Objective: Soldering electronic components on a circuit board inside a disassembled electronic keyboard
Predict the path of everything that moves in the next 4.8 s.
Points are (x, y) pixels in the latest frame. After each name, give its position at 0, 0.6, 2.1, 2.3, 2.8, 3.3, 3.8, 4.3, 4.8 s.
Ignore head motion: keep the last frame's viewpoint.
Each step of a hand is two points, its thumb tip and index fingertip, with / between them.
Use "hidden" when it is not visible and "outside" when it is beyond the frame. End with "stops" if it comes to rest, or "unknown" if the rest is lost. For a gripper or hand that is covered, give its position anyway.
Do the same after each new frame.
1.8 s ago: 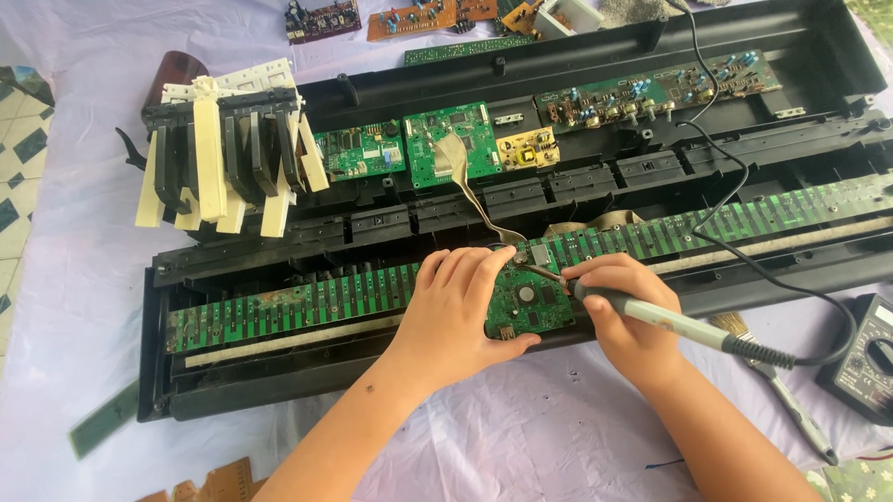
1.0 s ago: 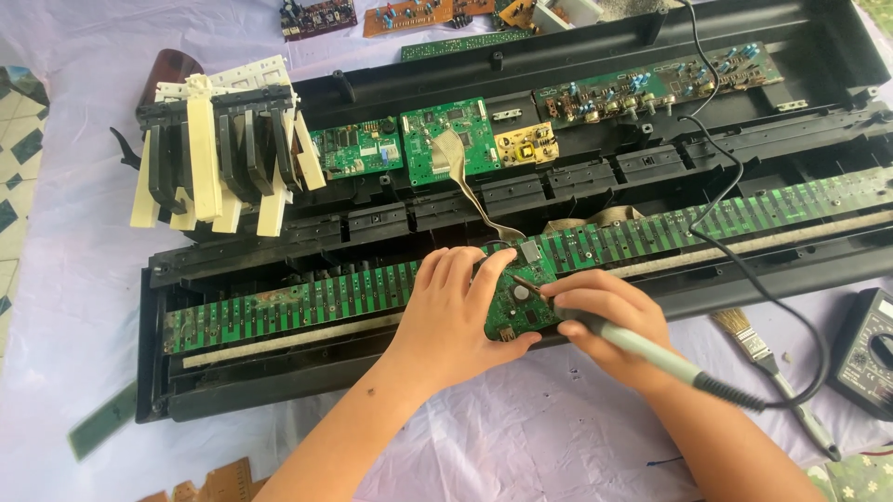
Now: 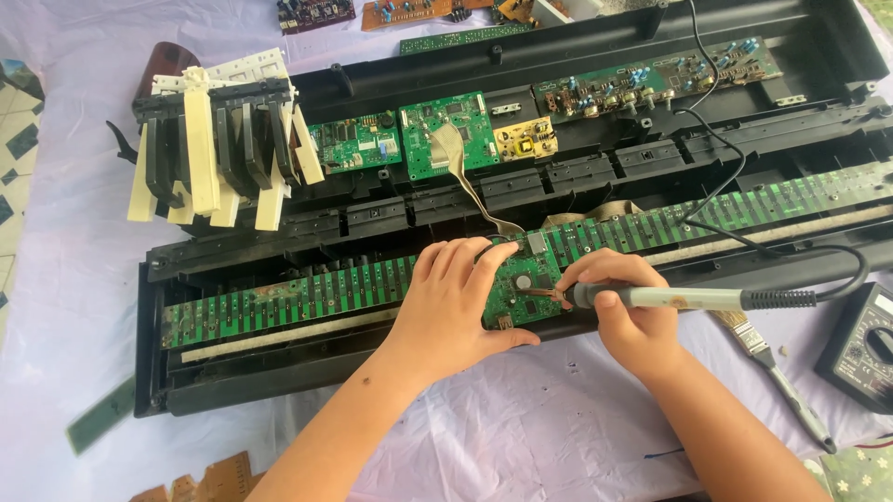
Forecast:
grey soldering iron: (663, 297) (667, 292) (696, 268) (711, 268) (712, 252) (724, 253) (711, 257) (709, 262) (714, 266)
right hand: (603, 288)/(579, 279) (610, 296)/(585, 288) (660, 267)/(624, 256) (671, 260)/(634, 249) (684, 247)/(642, 242) (690, 248)/(644, 237) (679, 246)/(638, 231) (668, 250)/(634, 241) (675, 266)/(633, 247)

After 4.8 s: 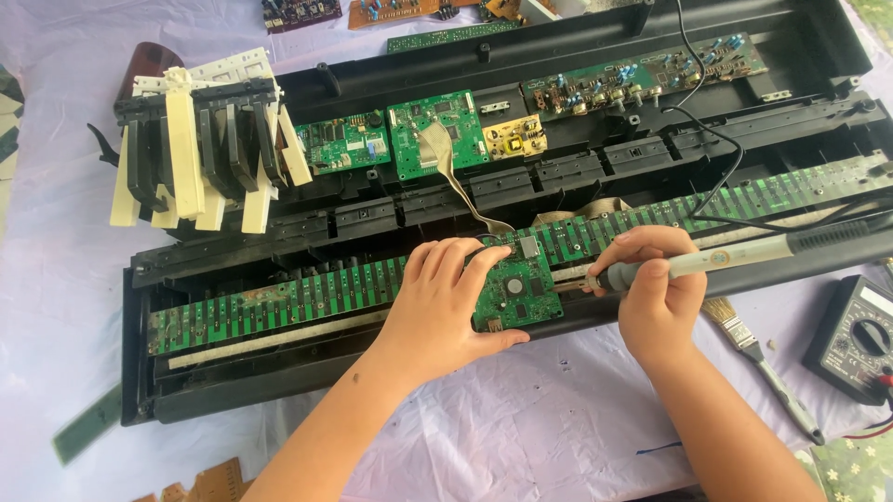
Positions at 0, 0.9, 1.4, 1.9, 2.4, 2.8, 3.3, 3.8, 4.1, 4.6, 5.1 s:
grey soldering iron: (698, 262) (687, 263) (680, 265) (668, 278) (645, 308) (655, 331) (672, 297) (673, 288) (693, 278) (710, 269) (636, 344)
right hand: (660, 262)/(619, 245) (640, 256)/(609, 244) (639, 257)/(606, 247) (620, 281)/(588, 268) (595, 307)/(566, 288) (595, 326)/(568, 306) (623, 286)/(591, 273) (624, 268)/(608, 262) (645, 254)/(628, 252) (670, 246)/(635, 254) (571, 320)/(564, 295)

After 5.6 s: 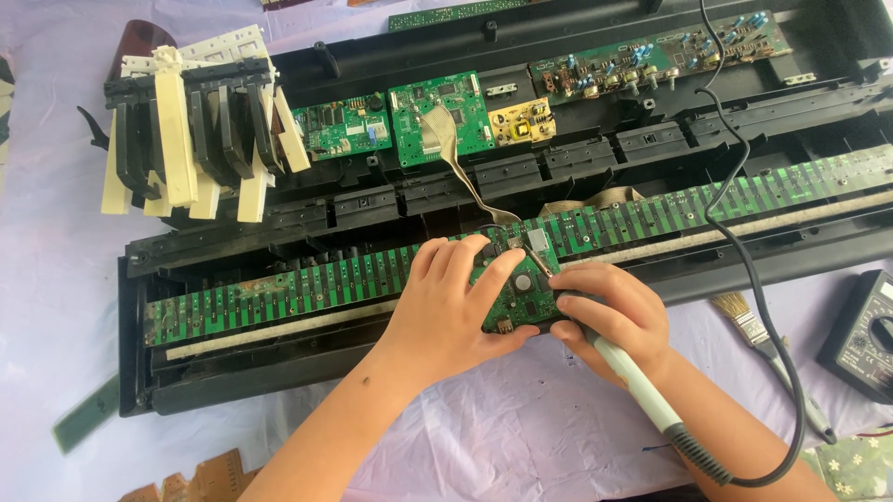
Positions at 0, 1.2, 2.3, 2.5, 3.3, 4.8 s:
grey soldering iron: (617, 360) (602, 373) (616, 349) (637, 346) (619, 350) (607, 356)
left hand: (528, 324)/(524, 247) (526, 320)/(520, 244) (524, 323)/(520, 241) (524, 324)/(518, 238) (522, 324)/(508, 228) (519, 325)/(510, 232)
right hand: (555, 323)/(554, 300) (538, 342)/(542, 317) (549, 334)/(539, 295) (570, 335)/(557, 293) (553, 329)/(542, 294) (545, 337)/(531, 300)

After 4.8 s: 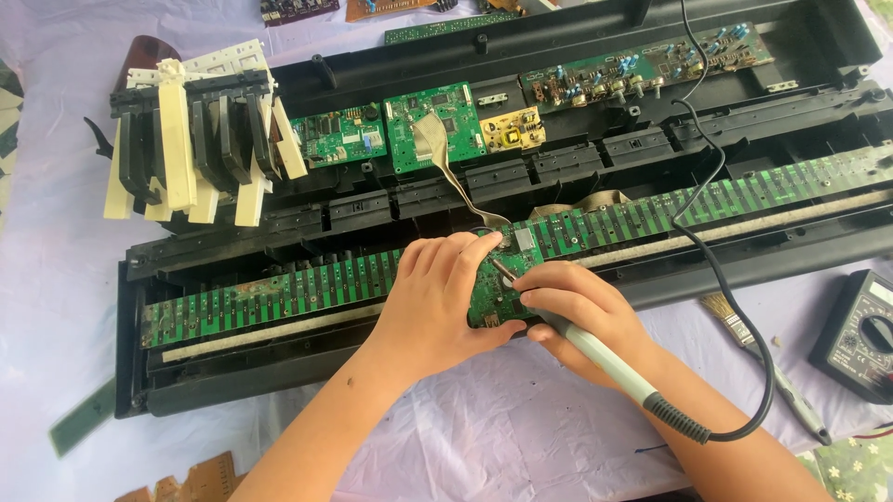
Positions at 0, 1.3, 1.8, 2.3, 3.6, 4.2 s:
grey soldering iron: (593, 349) (742, 217) (693, 179) (697, 186) (697, 176) (697, 177)
left hand: (512, 324)/(499, 232) (528, 334)/(504, 286) (521, 340)/(498, 308) (491, 297)/(477, 277) (457, 273)/(456, 251) (460, 289)/(448, 241)
right hand: (533, 331)/(519, 295) (695, 203)/(664, 188) (663, 164)/(631, 180) (680, 168)/(634, 184) (686, 157)/(640, 173) (690, 158)/(641, 171)

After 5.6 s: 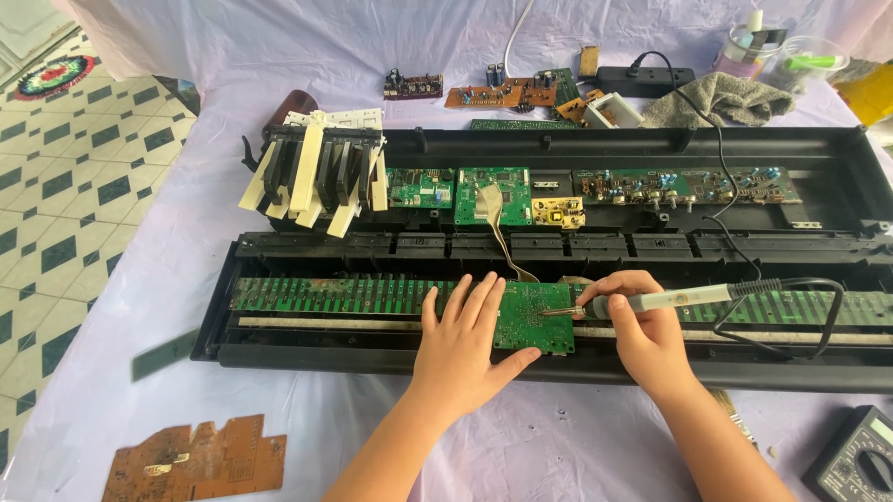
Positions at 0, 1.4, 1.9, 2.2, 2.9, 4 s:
grey soldering iron: (659, 300) (661, 290) (652, 292) (661, 297) (672, 305) (715, 281)
right hand: (610, 300)/(604, 289) (625, 280)/(602, 281) (622, 283)/(599, 285) (628, 283)/(604, 285) (635, 290)/(613, 294) (736, 265)/(698, 271)

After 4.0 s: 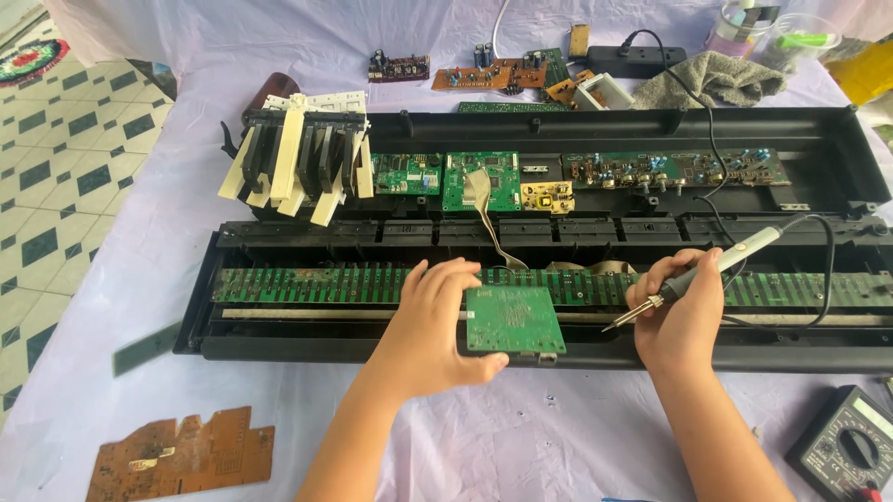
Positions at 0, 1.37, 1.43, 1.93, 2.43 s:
small square green circuit board with a round metal part: (512, 321) (516, 443) stops
left hand: (501, 367)/(478, 292) (508, 469)/(483, 405) (493, 450)/(483, 414) (475, 434)/(479, 430) (472, 432)/(477, 426)
right hand: (726, 251)/(688, 258) (685, 265)/(659, 257) (696, 288)/(672, 271) unknown

